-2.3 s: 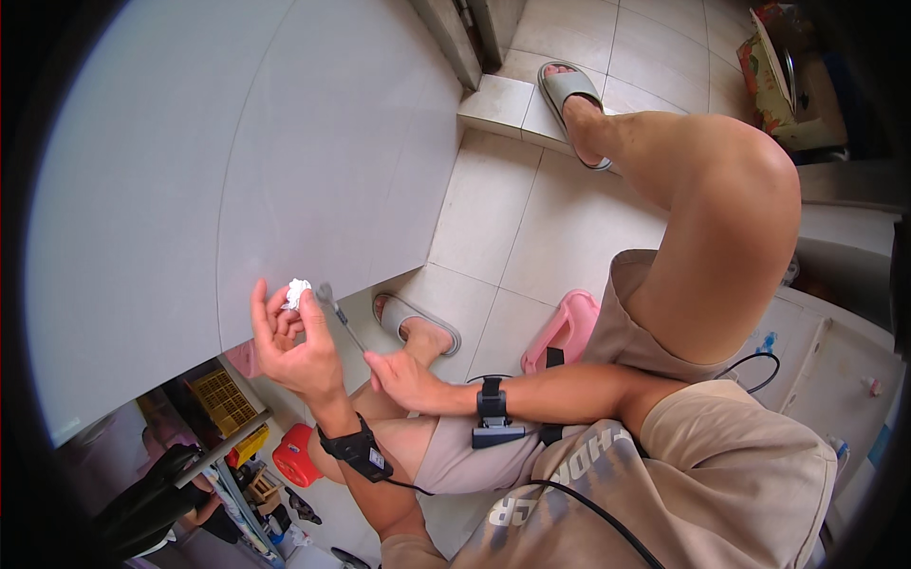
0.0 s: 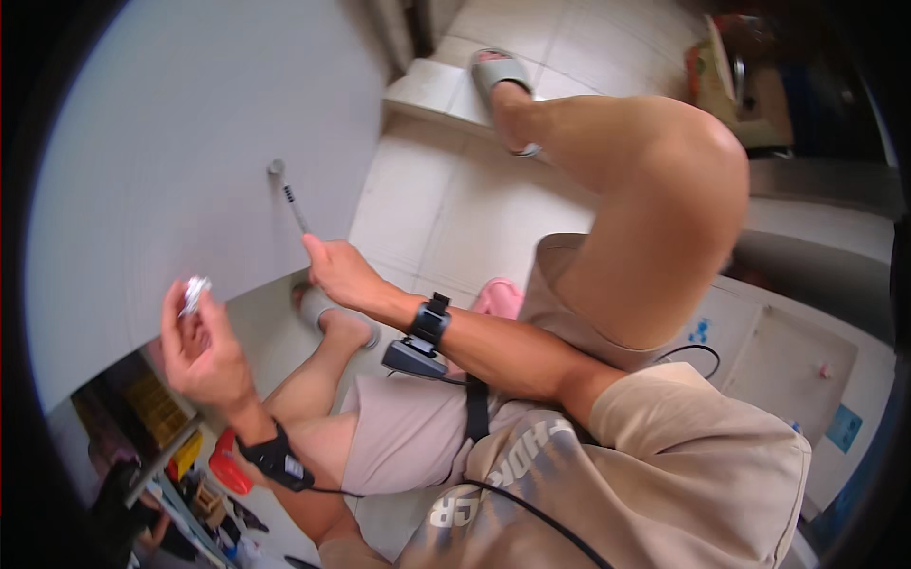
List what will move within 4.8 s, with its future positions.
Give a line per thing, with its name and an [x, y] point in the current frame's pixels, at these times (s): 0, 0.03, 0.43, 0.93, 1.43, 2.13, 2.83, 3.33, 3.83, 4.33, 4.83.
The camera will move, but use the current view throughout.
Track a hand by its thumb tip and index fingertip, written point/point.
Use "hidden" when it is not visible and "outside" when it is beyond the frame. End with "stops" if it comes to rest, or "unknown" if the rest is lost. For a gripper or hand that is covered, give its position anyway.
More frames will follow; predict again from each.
gray long-handled brush: [295, 208] [300, 202] [278, 233] [266, 246] [335, 172] [226, 150] [208, 273] [167, 314] [197, 252] [215, 247] [225, 211]
crumpled white tissue: [195, 293] [199, 287] [184, 293] [167, 277] [154, 53] [98, 227] [109, 374] [277, 362] [168, 386] [167, 327] [153, 305]
left hand: [205, 292]/[180, 278] [206, 289]/[181, 275] [190, 293]/[169, 281] [173, 274]/[157, 260] [165, 44]/[158, 39] [77, 157]/[66, 170] [110, 367]/[97, 367] [282, 348]/[273, 348] [169, 383]/[157, 384] [172, 327]/[164, 328] [155, 302]/[146, 306]
right hand: [298, 264]/[309, 302] [304, 252]/[313, 287] [286, 258]/[308, 298] [279, 270]/[294, 304] [336, 194]/[339, 232] [259, 218]/[294, 281] [235, 318]/[262, 361] [203, 366]/[233, 384] [230, 265]/[226, 255] [243, 246]/[262, 257] [255, 204]/[270, 217]

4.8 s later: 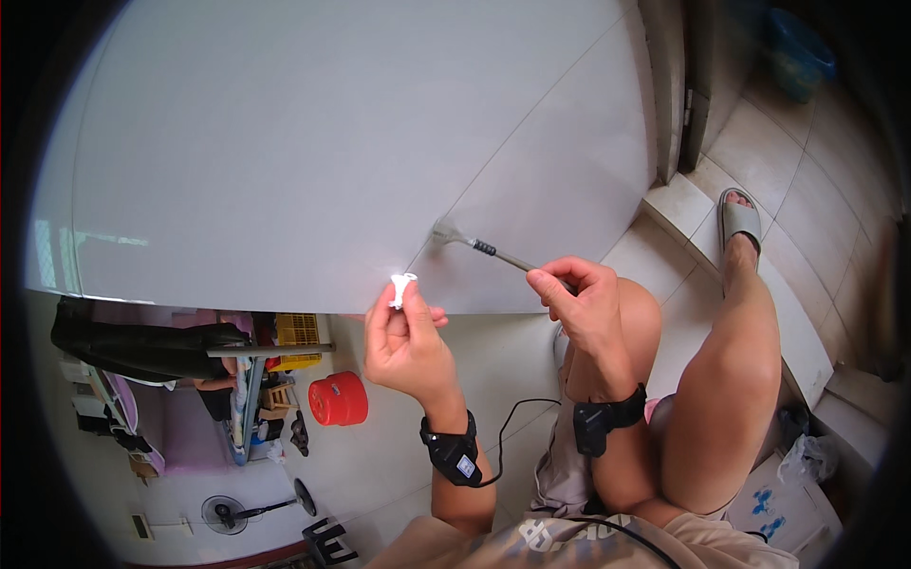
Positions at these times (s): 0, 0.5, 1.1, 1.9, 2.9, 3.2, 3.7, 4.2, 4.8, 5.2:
gray long-handled brush: [503, 257] [507, 247] [526, 236] [479, 306] [546, 236] [551, 237] [571, 239] [502, 269] [489, 296] [454, 308]
crumpled white tissue: [401, 287] [418, 324] [435, 339] [439, 337] [481, 336] [446, 334] [460, 340] [429, 347] [462, 308] [435, 335]
left hand: [406, 288]/[392, 282] [424, 324]/[413, 316] [441, 340]/[431, 330] [447, 339]/[437, 329] [487, 338]/[477, 331] [452, 334]/[441, 325] [467, 342]/[456, 333] [433, 347]/[421, 338] [467, 308]/[454, 305] [440, 340]/[432, 333]
right hand: [532, 269]/[536, 283] [509, 281]/[501, 308] [529, 278]/[520, 302] [494, 345]/[499, 361] [525, 260]/[512, 271] [532, 262]/[521, 279] [554, 251]/[536, 259] [481, 298]/[471, 320] [498, 330]/[507, 350] [454, 346]/[458, 376]

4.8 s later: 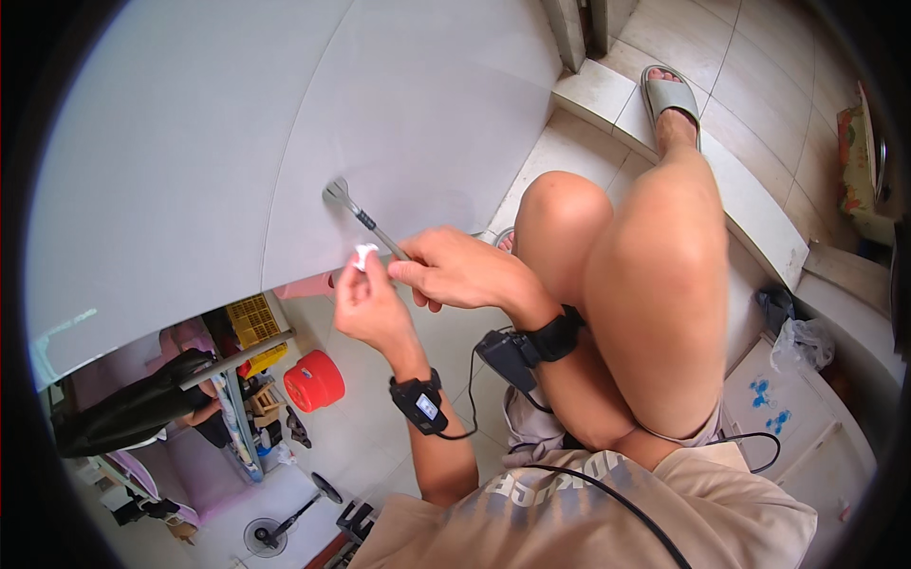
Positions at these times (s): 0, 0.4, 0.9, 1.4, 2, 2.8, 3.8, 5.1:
gray long-handled brush: [382, 235] [343, 260] [375, 225] [369, 216] [357, 245] [383, 207] [379, 154] [336, 193]
crumpled white tissue: [364, 256] [349, 293] [320, 275] [367, 275] [305, 267] [342, 287] [363, 283] [379, 312]
left hand: [369, 254]/[357, 255] [355, 297]/[346, 292] [325, 273]/[312, 271] [386, 270]/[373, 268] [316, 265]/[306, 267] [347, 285]/[338, 283] [368, 281]/[358, 279] [387, 281]/[376, 276]
right hand: [399, 269]/[420, 287] [352, 301]/[371, 332] [369, 265]/[360, 293] [365, 248]/[349, 279] [356, 275]/[354, 306] [366, 236]/[368, 268] [397, 201]/[381, 149] [379, 226]/[355, 182]

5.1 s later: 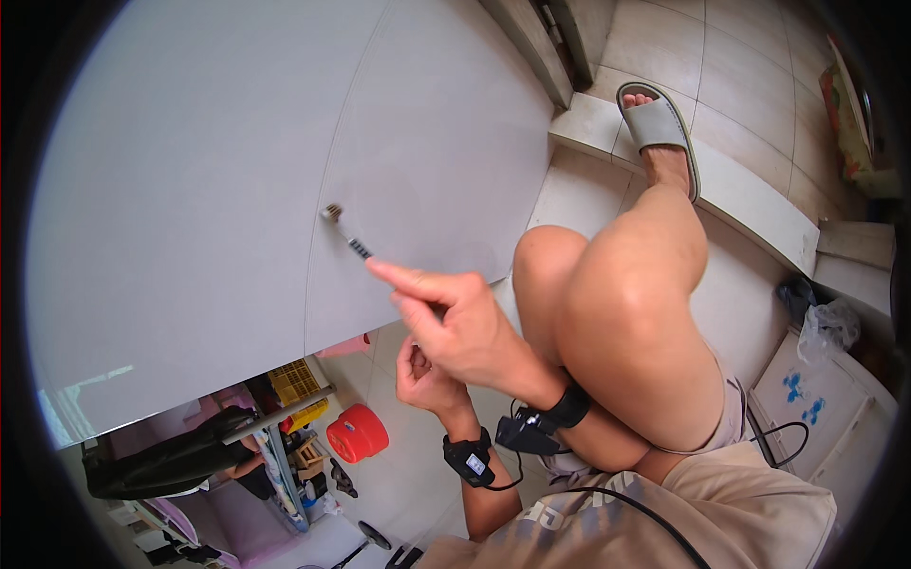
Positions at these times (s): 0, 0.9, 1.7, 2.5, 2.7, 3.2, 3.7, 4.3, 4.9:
gray long-handled brush: [373, 262] [421, 225] [398, 210] [452, 192] [379, 242] [420, 205] [420, 208] [425, 202] [428, 200]
crumpled white tissue: [421, 361] [409, 351] [419, 345] [432, 337] [424, 349] [419, 346] [549, 398] [500, 374] [453, 423]
left hand: [426, 333]/[415, 329] [413, 351]/[404, 348] [424, 344]/[414, 342] [435, 339]/[424, 335] [432, 342]/[423, 337] [422, 349]/[408, 344] [553, 394]/[527, 392] [505, 374]/[486, 369] [465, 419]/[445, 411]
right hand: [414, 288]/[389, 251] [434, 264]/[413, 227] [431, 262]/[411, 211] [439, 256]/[427, 214] [420, 279]/[403, 231] [434, 254]/[425, 209] [435, 251]/[428, 208] stops

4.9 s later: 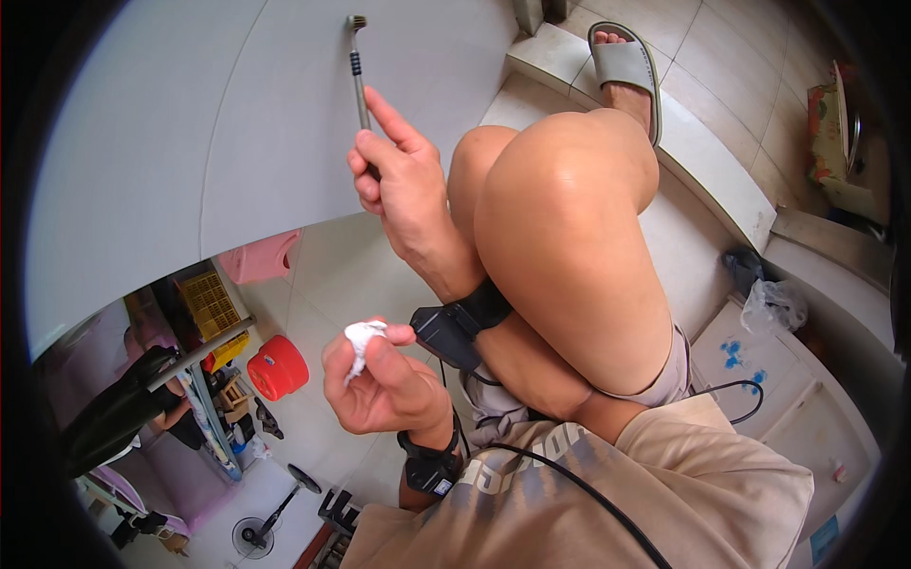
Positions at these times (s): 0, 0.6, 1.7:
gray long-handled brush: [360, 88] [361, 89] [342, 103]
crumpled white tissue: [363, 343] [400, 307] [469, 295]
left hand: [377, 339]/[354, 328] [386, 315]/[383, 290] [468, 308]/[444, 279]
right hand: [359, 138]/[366, 98] [363, 135]/[371, 102] [341, 150]/[349, 107]

